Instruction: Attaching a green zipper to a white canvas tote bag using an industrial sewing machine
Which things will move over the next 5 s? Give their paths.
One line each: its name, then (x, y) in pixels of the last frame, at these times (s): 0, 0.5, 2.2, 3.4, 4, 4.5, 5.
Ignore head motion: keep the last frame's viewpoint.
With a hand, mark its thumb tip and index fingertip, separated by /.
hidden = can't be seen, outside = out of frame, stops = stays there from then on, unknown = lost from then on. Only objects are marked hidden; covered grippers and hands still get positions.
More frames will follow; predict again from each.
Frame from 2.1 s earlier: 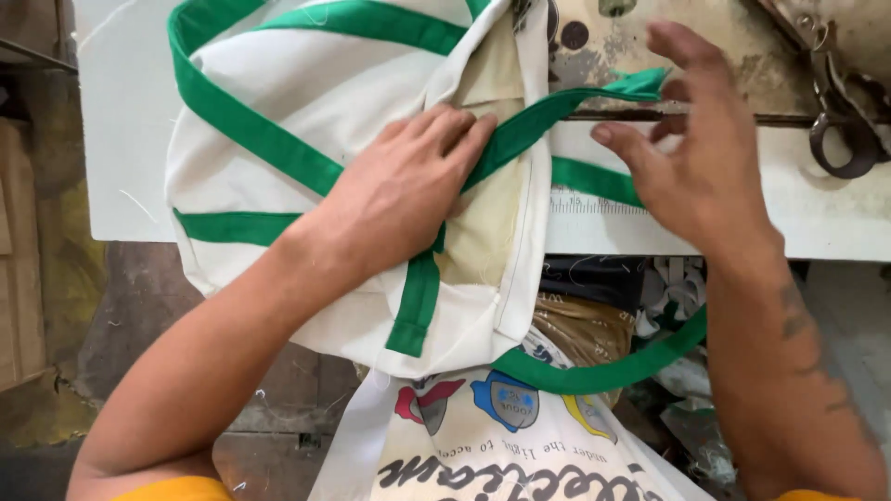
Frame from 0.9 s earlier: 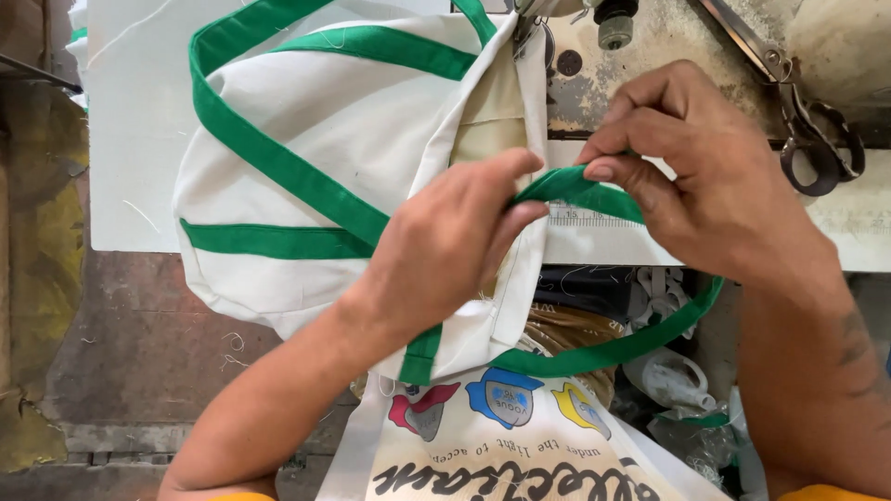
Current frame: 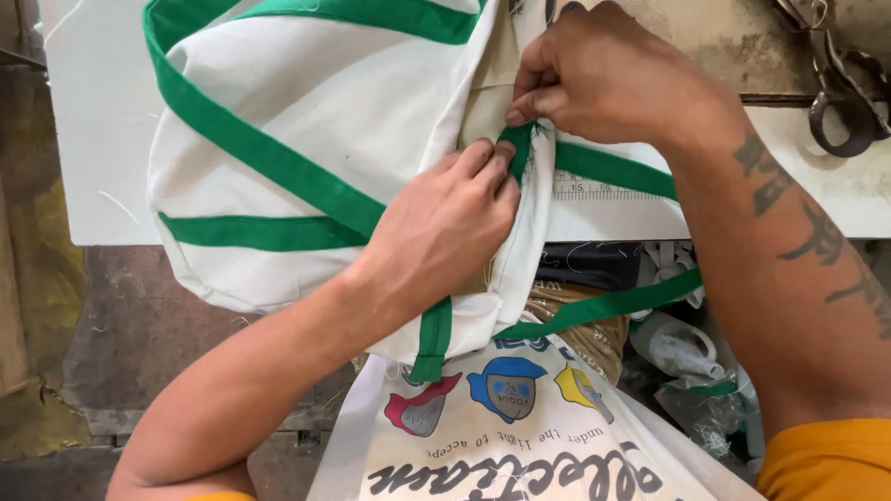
white canvas tote bag with green handles: (348, 174) (350, 166) (355, 131) (334, 149) (340, 151) (334, 131) (330, 149)
green zipper strip: (515, 156) (518, 139) (464, 101) (450, 192) (458, 198) (454, 251) (435, 238)
large metal scissors: (821, 45) (821, 45) (821, 45) (824, 61) (718, 103) (802, 115) (825, 105)
left hand: (491, 199)/(497, 192) (492, 186)/(514, 142) outside (492, 31)/(485, 37) (476, 16)/(481, 20) (535, 159)/(519, 145) (497, 133)/(501, 97)
right hand: (525, 104)/(526, 110) (508, 114)/(549, 67) (510, 147)/(517, 70) (725, 12)/outside (571, 78)/(606, 90) (668, 53)/(684, 79) (515, 178)/(564, 182)

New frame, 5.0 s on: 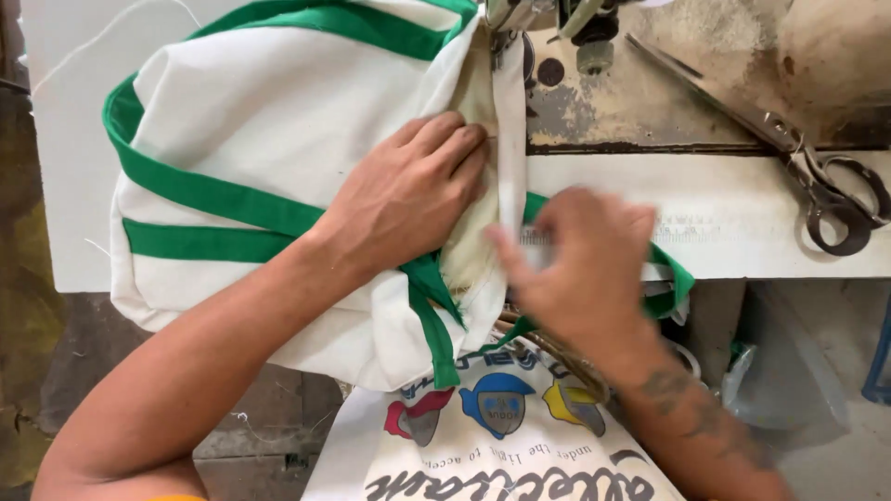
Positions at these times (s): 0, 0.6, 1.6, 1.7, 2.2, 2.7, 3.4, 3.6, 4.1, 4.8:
white canvas tote bag with green handles: (320, 195) (320, 203) (308, 196) (307, 189) (308, 171) (362, 229) (353, 220) (355, 224) (355, 229) (351, 214)
green zipper strip: (425, 278) (421, 279) (403, 271) (402, 264) (447, 260) (447, 260) (417, 272) (424, 281) (424, 281) (396, 252)
left hand: (484, 179)/(487, 144) (482, 203)/(504, 131) (470, 211)/(498, 125) (469, 200)/(495, 116) (493, 321)/(493, 220) (482, 389)/(501, 334) (419, 175)/(414, 189) (467, 209)/(503, 190) (468, 214)/(504, 180) (475, 177)/(510, 128)
right hand: (502, 220)/(549, 222) (481, 253)/(513, 260) (505, 187)/(503, 123) (507, 178)/(504, 115) (515, 154)/(518, 69) (493, 356)/(526, 384) (507, 329)/(529, 303) (506, 303)/(531, 320) (513, 321)/(512, 326) (494, 284)/(530, 273)

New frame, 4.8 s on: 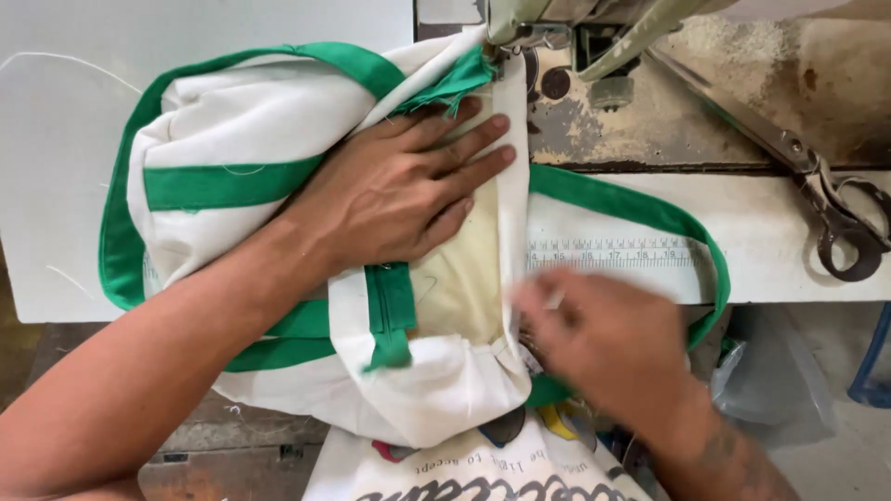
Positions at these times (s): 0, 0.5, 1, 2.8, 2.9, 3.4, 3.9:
white canvas tote bag with green handles: (341, 244) (333, 246) (330, 246) (326, 237) (325, 236) (344, 232) (339, 225)
green zipper strip: (390, 285) (396, 297) (389, 295) (379, 297) (380, 311) (396, 317) (394, 295)
left hand: (474, 202)/(512, 150) (473, 219)/(514, 156) (466, 227)/(508, 161) (414, 204)/(406, 135) (439, 210)/(433, 175) (481, 249)/(494, 165) (477, 212)/(514, 166)
right hand: (493, 314)/(531, 301) (495, 226)/(510, 129) (496, 226)/(499, 123) (877, 206)/(833, 189) (824, 218)/(779, 198) (502, 303)/(512, 322) (493, 238)/(517, 208)

